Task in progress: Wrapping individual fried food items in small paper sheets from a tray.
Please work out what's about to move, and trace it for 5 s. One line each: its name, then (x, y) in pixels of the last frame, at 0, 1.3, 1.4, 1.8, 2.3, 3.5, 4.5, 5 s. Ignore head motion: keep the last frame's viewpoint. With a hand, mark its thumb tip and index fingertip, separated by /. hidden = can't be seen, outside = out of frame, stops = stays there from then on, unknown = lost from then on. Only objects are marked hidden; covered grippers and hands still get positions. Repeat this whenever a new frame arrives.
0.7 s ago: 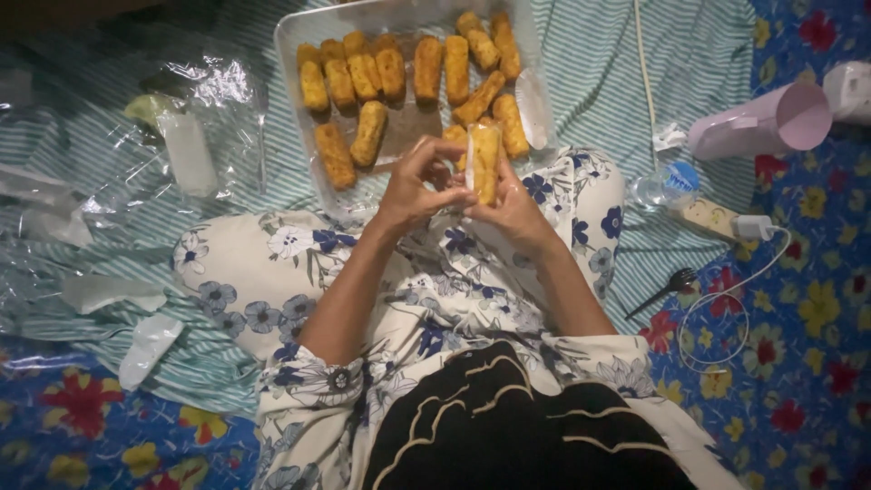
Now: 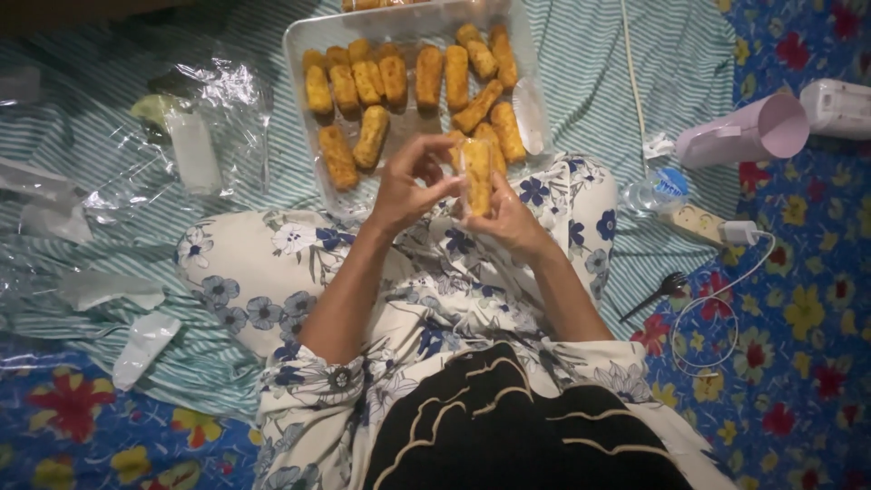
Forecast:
fried roll in clear wrapper: (476, 178) (465, 197) (466, 197) (466, 200) (466, 207) (469, 201) (474, 190) (469, 195)
left hand: (464, 179)/(453, 140) (430, 142)/(439, 155) (429, 141)/(445, 157) (437, 149)/(457, 160) (436, 158)/(455, 165) (444, 164)/(444, 155) (451, 160)/(455, 149) (429, 143)/(433, 150)
right hand: (459, 239)/(467, 181) (466, 254)/(461, 196) (466, 256)/(460, 197) (468, 256)/(458, 194) (470, 258)/(461, 202) (465, 255)/(459, 196) (465, 244)/(462, 179) (464, 249)/(459, 185)

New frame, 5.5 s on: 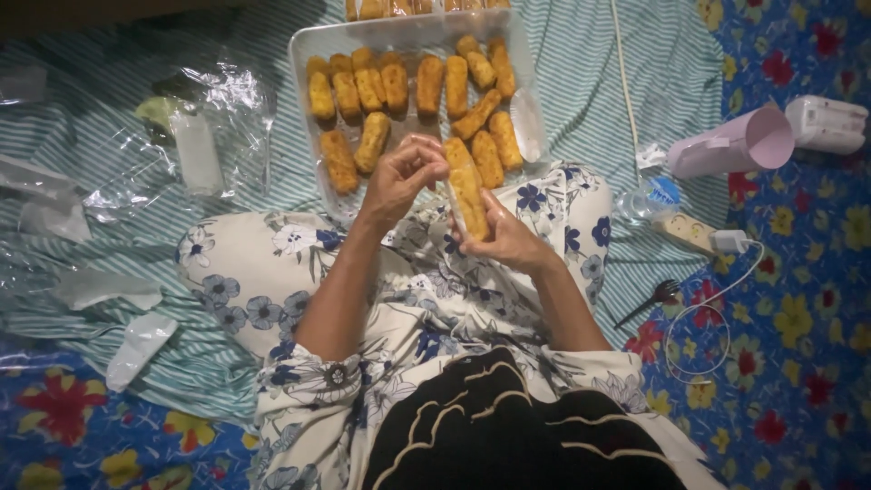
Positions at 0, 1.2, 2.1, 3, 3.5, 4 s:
fried roll in clear wrapper: (468, 203) (466, 198) (467, 197) (472, 190) (493, 168) (493, 153)
left hand: (445, 167)/(445, 165) (467, 190)/(453, 149) (456, 173)/(449, 144) (477, 202)/(459, 134) (460, 177)/(454, 149) (484, 203)/(476, 149)
right hand: (459, 257)/(457, 195) (463, 253)/(462, 203) (458, 251)/(459, 191) (459, 244)/(465, 188) (481, 193)/(488, 161) (473, 181)/(488, 152)

